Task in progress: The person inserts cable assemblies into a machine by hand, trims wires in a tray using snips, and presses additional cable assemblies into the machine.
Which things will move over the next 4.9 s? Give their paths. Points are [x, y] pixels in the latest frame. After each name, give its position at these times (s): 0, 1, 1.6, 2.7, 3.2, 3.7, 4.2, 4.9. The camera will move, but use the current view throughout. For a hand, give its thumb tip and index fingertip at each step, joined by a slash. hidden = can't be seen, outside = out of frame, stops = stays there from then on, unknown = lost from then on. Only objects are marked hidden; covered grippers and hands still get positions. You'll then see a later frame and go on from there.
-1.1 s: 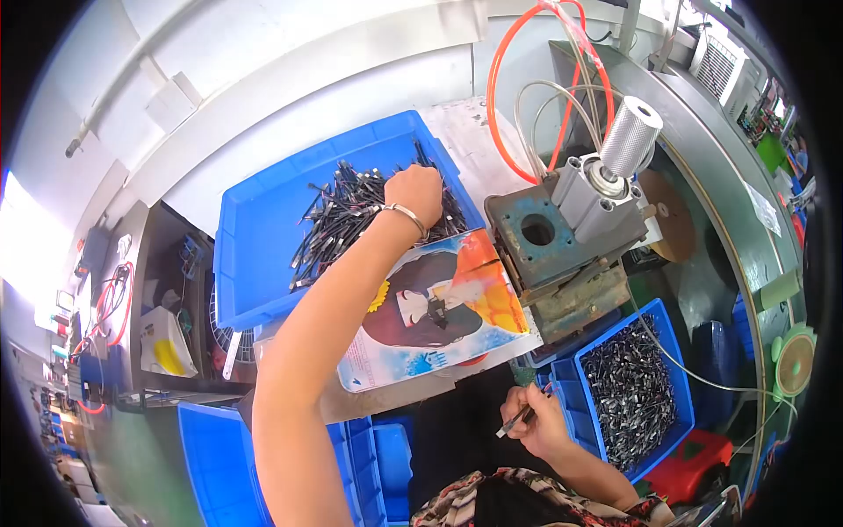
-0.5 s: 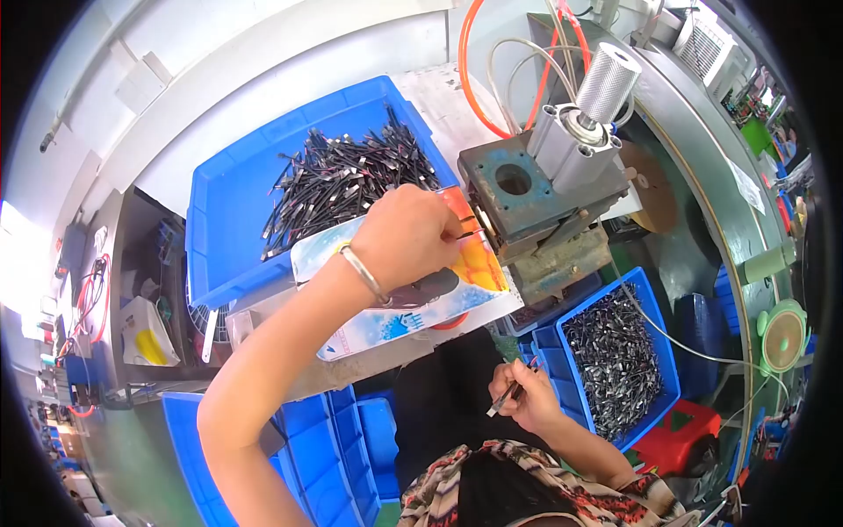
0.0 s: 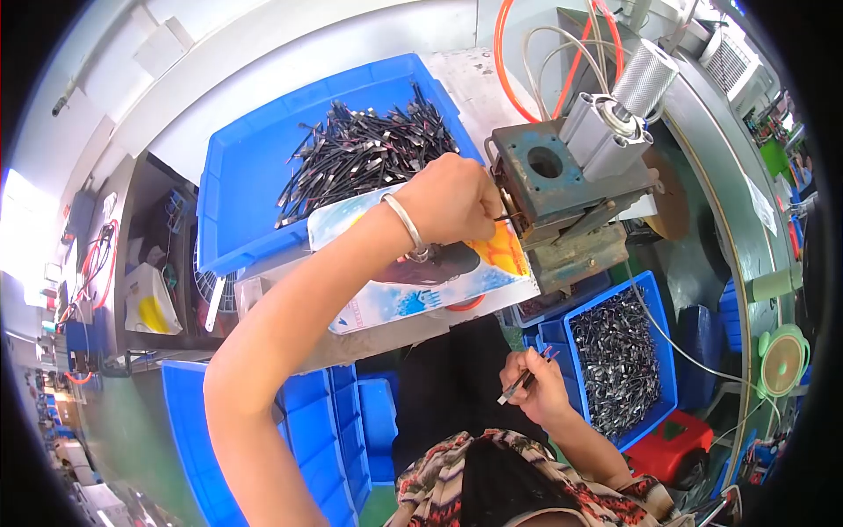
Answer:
bunch of black cable assemblies: [523, 378] [526, 379] [512, 371] [517, 382] [523, 382] [518, 385] [523, 364] [506, 362]
left hand: [482, 225]/[490, 211] [487, 246]/[481, 244] [422, 149]/[425, 151] [481, 212]/[474, 204] [486, 219]/[486, 211] [478, 218]/[487, 211] [500, 345]/[489, 335] [343, 163]/[347, 162]
right hand: [534, 347]/[517, 378] [539, 350]/[515, 391] [530, 339]/[520, 360] [533, 354]/[524, 373] [539, 354]/[527, 375] [535, 352]/[510, 386] [535, 340]/[512, 374] [528, 336]/[506, 372]

